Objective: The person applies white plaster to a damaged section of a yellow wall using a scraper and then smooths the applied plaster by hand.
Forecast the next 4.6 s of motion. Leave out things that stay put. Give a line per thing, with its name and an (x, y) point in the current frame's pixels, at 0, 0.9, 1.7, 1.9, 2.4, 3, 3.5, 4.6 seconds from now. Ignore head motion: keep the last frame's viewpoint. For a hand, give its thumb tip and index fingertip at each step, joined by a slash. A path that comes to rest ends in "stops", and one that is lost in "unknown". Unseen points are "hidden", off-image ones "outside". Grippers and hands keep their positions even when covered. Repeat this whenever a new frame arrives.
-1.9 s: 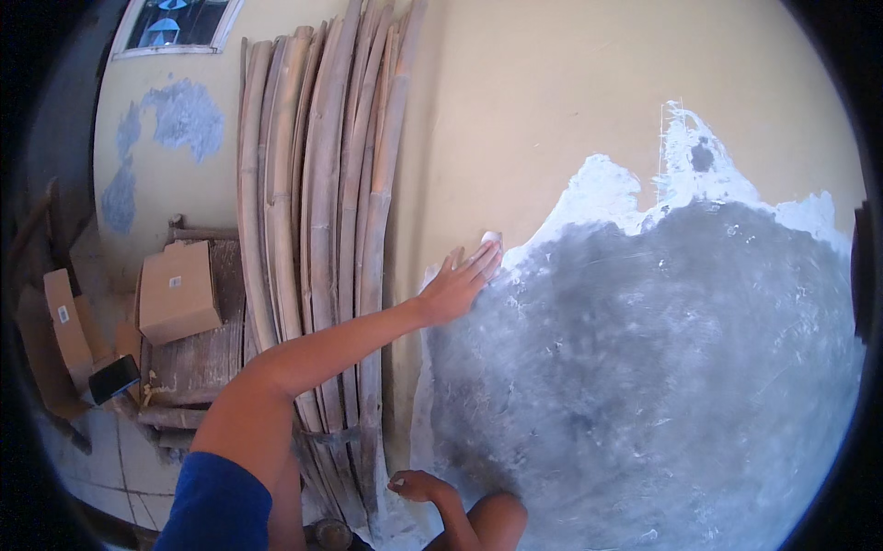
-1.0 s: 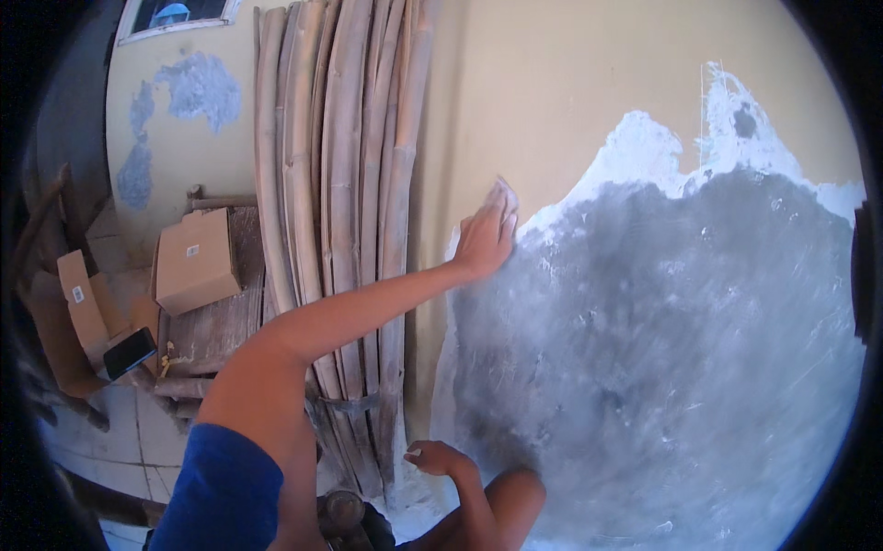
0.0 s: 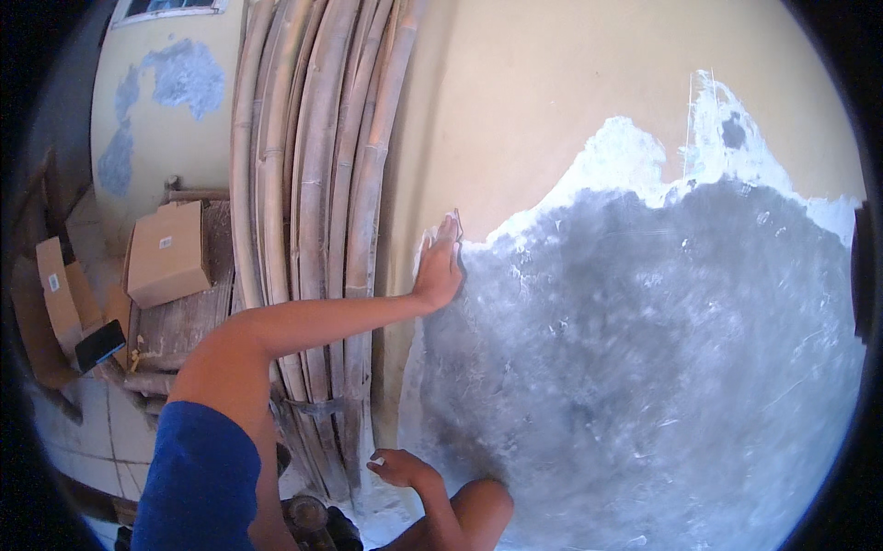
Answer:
folded piece of sandpaper: (454, 223) (438, 212) (441, 230) (457, 207) (453, 206) (481, 204) (485, 202) (477, 224)
left hand: (454, 249)/(451, 219) (440, 224)/(441, 223) (441, 223)/(431, 231) (456, 205)/(444, 213) (459, 191)/(455, 205) (494, 199)/(489, 204) (503, 213)/(486, 215) (481, 244)/(475, 248)

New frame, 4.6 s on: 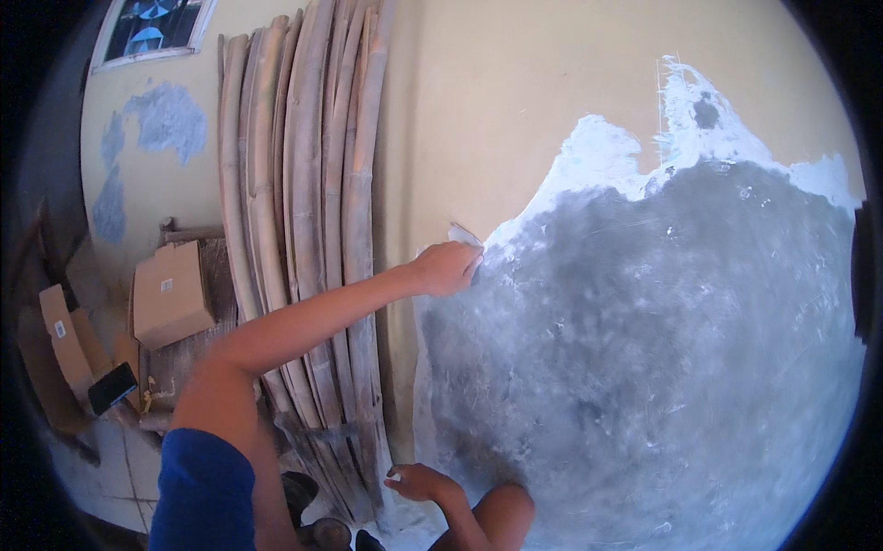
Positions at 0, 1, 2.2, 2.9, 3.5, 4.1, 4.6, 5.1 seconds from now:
folded piece of sandpaper: (465, 238) (466, 252) (479, 209) (438, 213) (502, 200) (484, 242) (474, 248) (490, 226)
left hand: (471, 257)/(466, 261) (472, 275)/(467, 275) (487, 237)/(484, 238) (445, 249)/(443, 245) (523, 231)/(513, 231) (492, 275)/(480, 273) (484, 276)/(475, 277) (500, 259)/(488, 264)
right hand: (385, 483)/(390, 477) (398, 480)/(403, 472) (387, 486)/(393, 480) (387, 489)/(395, 480) (385, 487)/(389, 480) (395, 478)/(401, 471) (404, 477)/(408, 470) (394, 483)/(401, 477)

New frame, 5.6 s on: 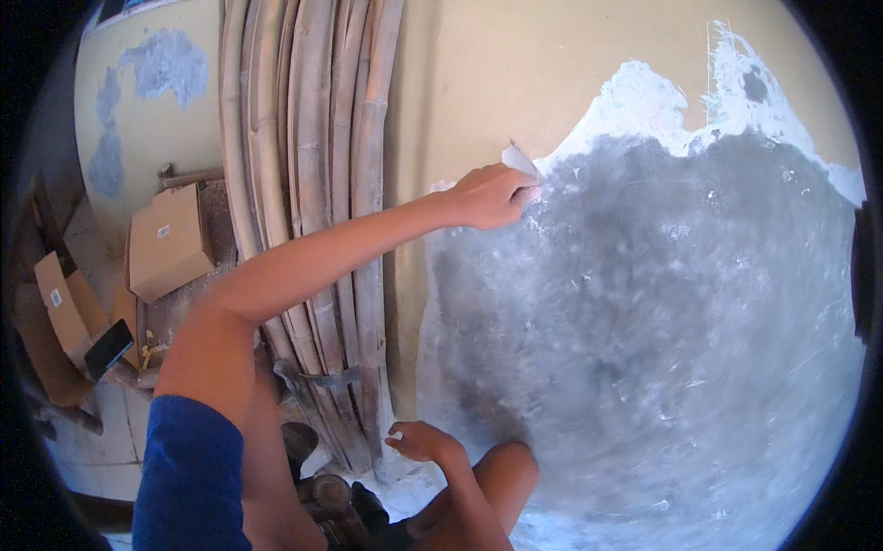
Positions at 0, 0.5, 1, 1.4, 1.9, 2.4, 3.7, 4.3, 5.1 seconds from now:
folded piece of sandpaper: (519, 163) (520, 158) (537, 127) (505, 190) (542, 127) (541, 144) (474, 215) (478, 190) (481, 174)
left hand: (529, 190)/(516, 198) (534, 187)/(517, 191) (547, 148)/(543, 147) (508, 224)/(499, 224) (552, 161)/(545, 163) (542, 177)/(534, 181) (473, 249)/(474, 247) (469, 227)/(475, 224) (463, 214)/(473, 206)
right hand: (389, 442)/(395, 434) (389, 441)/(393, 433) (390, 445)/(394, 438) (387, 442)/(393, 437) (392, 445)/(399, 439) (383, 442)/(387, 434) (383, 434)/(389, 426) (381, 441)/(384, 435) (404, 425)/(410, 420)

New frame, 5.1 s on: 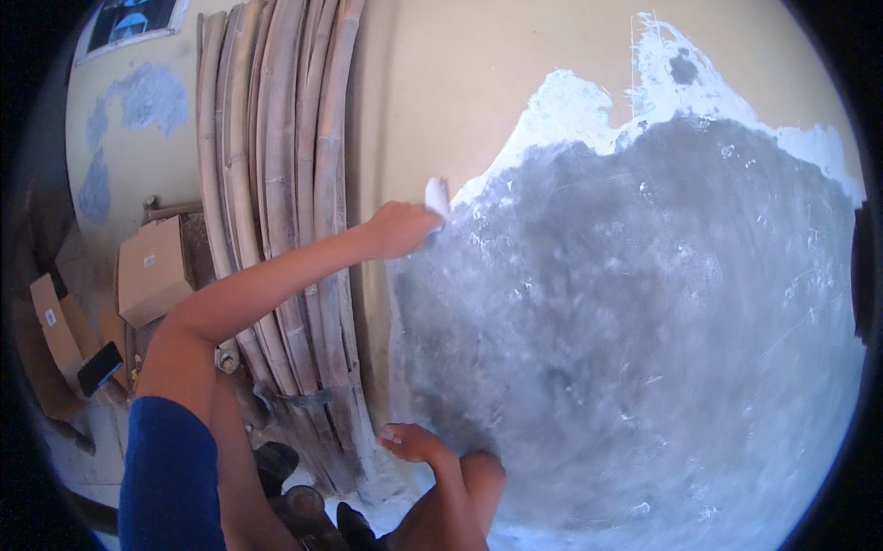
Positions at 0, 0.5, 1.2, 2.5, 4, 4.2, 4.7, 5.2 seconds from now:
folded piece of sandpaper: (437, 198) (491, 163) (458, 188) (401, 248) (417, 224) (420, 214) (397, 242) (407, 225)
left hand: (422, 237)/(431, 229) (458, 206)/(473, 197) (441, 228)/(450, 218) (385, 282)/(386, 279) (407, 255)/(413, 250) (410, 252)/(415, 248) (399, 267)/(404, 264) (411, 254)/(414, 249)
right hand: (377, 441)/(384, 436) (373, 447)/(379, 442) (363, 456)/(370, 451) (364, 446)/(372, 443) (379, 445)/(381, 442) stops

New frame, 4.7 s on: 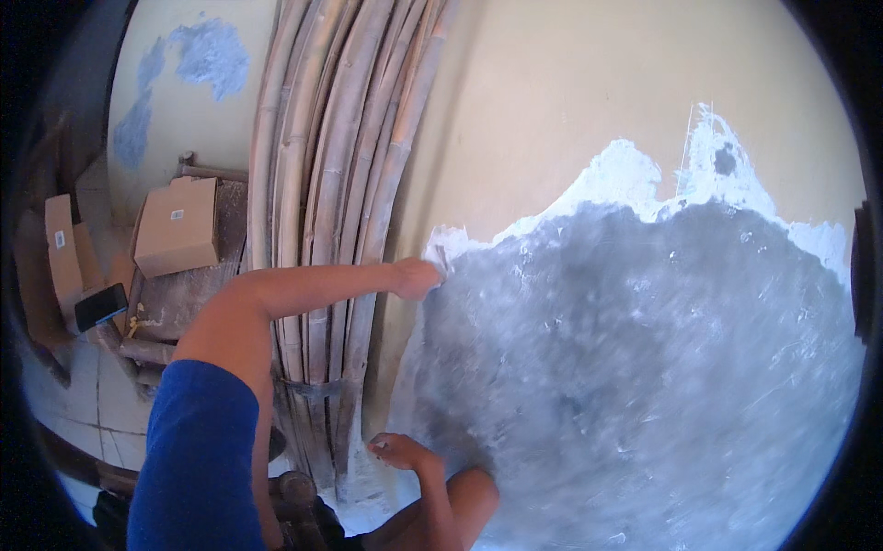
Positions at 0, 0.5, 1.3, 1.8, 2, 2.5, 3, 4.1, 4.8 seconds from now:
folded piece of sandpaper: (435, 259) (448, 245) (464, 250) (460, 234) (449, 250) (466, 232) (453, 237) (442, 237) (459, 276)
left hand: (431, 283)/(436, 281) (446, 273)/(449, 269) (447, 281)/(451, 275) (444, 271)/(446, 268) (445, 274)/(446, 273) (448, 267)/(448, 264) (459, 264)/(456, 273) (454, 251)/(452, 267) (464, 283)/(460, 297)

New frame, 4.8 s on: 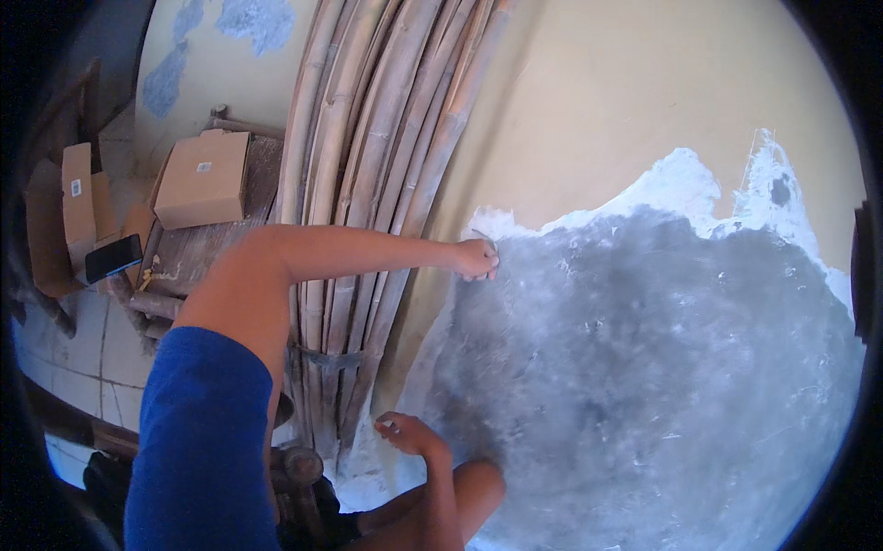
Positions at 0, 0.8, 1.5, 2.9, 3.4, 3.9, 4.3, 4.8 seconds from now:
folded piece of sandpaper: (491, 253) (488, 207) (505, 253) (466, 379) (461, 391) (456, 403) (473, 365) (485, 336)
left hand: (496, 261)/(489, 276) (488, 225)/(483, 228) (501, 269)/(498, 268) (456, 377)/(448, 371) (455, 401)/(452, 391) (457, 405)/(456, 391) (475, 383)/(472, 359) (487, 361)/(476, 332)
right hand: (377, 428)/(382, 424) (372, 427)/(376, 424) (377, 430)/(383, 424) (354, 417)/(361, 420) (397, 409)/(403, 417) (391, 426)/(392, 425) (387, 425)/(388, 426) (388, 441)/(394, 443)

